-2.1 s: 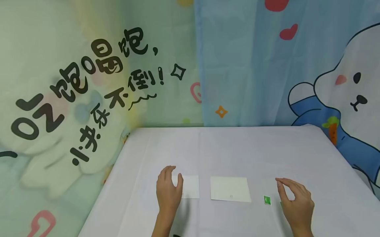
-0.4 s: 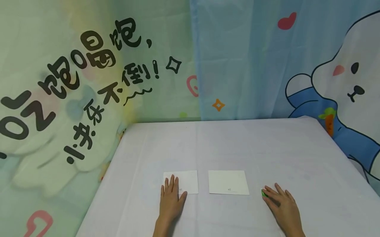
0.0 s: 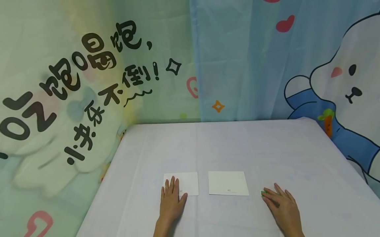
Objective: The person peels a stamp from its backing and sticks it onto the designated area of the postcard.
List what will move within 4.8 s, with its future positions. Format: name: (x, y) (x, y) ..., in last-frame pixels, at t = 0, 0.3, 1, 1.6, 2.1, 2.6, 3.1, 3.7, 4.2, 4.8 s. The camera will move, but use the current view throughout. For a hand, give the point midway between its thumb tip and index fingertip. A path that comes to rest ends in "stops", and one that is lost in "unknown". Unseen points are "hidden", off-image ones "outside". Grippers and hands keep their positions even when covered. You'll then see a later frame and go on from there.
green postage stamp: (262, 194) (262, 194) (260, 195) (248, 194) (236, 190) (232, 192) (232, 193) (228, 189) stops
left hand: (190, 184) (190, 184) (192, 184) (211, 192) (229, 192) (236, 190) (236, 191) (231, 187) stops
right hand: (267, 192) (267, 193) (265, 193) (255, 191) (244, 185) (240, 183) stops

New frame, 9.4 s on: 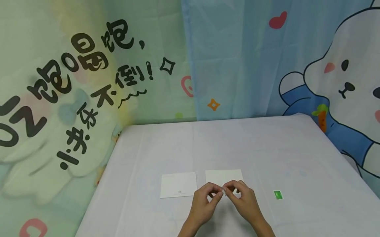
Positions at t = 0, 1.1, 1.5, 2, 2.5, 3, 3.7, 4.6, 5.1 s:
small white backing paper: hidden hidden hidden hidden (224, 190) (225, 189) (227, 186) (249, 183) (256, 187)
right hand: (229, 184) (229, 184) (229, 184) (228, 185) (231, 185) (233, 183) (237, 182) (256, 178) (264, 180)

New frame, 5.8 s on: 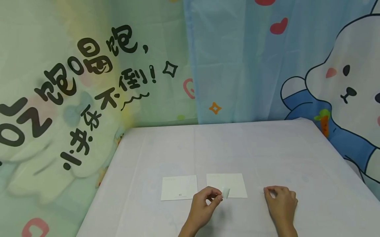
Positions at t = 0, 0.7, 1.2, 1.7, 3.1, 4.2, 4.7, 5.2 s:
green postage stamp: (226, 193) (227, 193) (224, 192) (223, 192) (222, 191) (219, 192) (214, 194) (210, 195)
left hand: (229, 192) (229, 192) (228, 192) (227, 191) (225, 190) (222, 190) (216, 185) (214, 186)
right hand: (271, 187) (272, 187) (272, 187) (268, 182) (233, 186) (229, 190) (224, 194) (220, 196)

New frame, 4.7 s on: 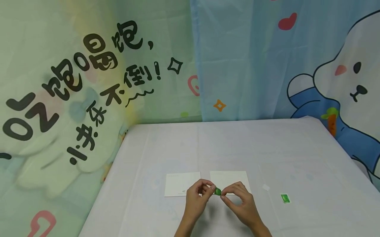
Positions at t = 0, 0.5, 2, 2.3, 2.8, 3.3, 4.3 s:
green postage stamp: (218, 192) (215, 192) (195, 174) stops
left hand: (221, 183) (219, 184) (200, 167) stops
right hand: (228, 192) (224, 194) (207, 174) (208, 176) stops

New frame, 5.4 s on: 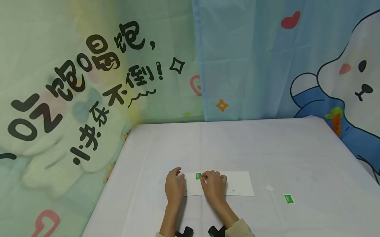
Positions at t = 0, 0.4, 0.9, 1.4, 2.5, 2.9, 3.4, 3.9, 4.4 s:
left hand: (191, 169) (184, 176) stops
right hand: (209, 175) (202, 176) (201, 178) (200, 179) (199, 182) (202, 176) stops

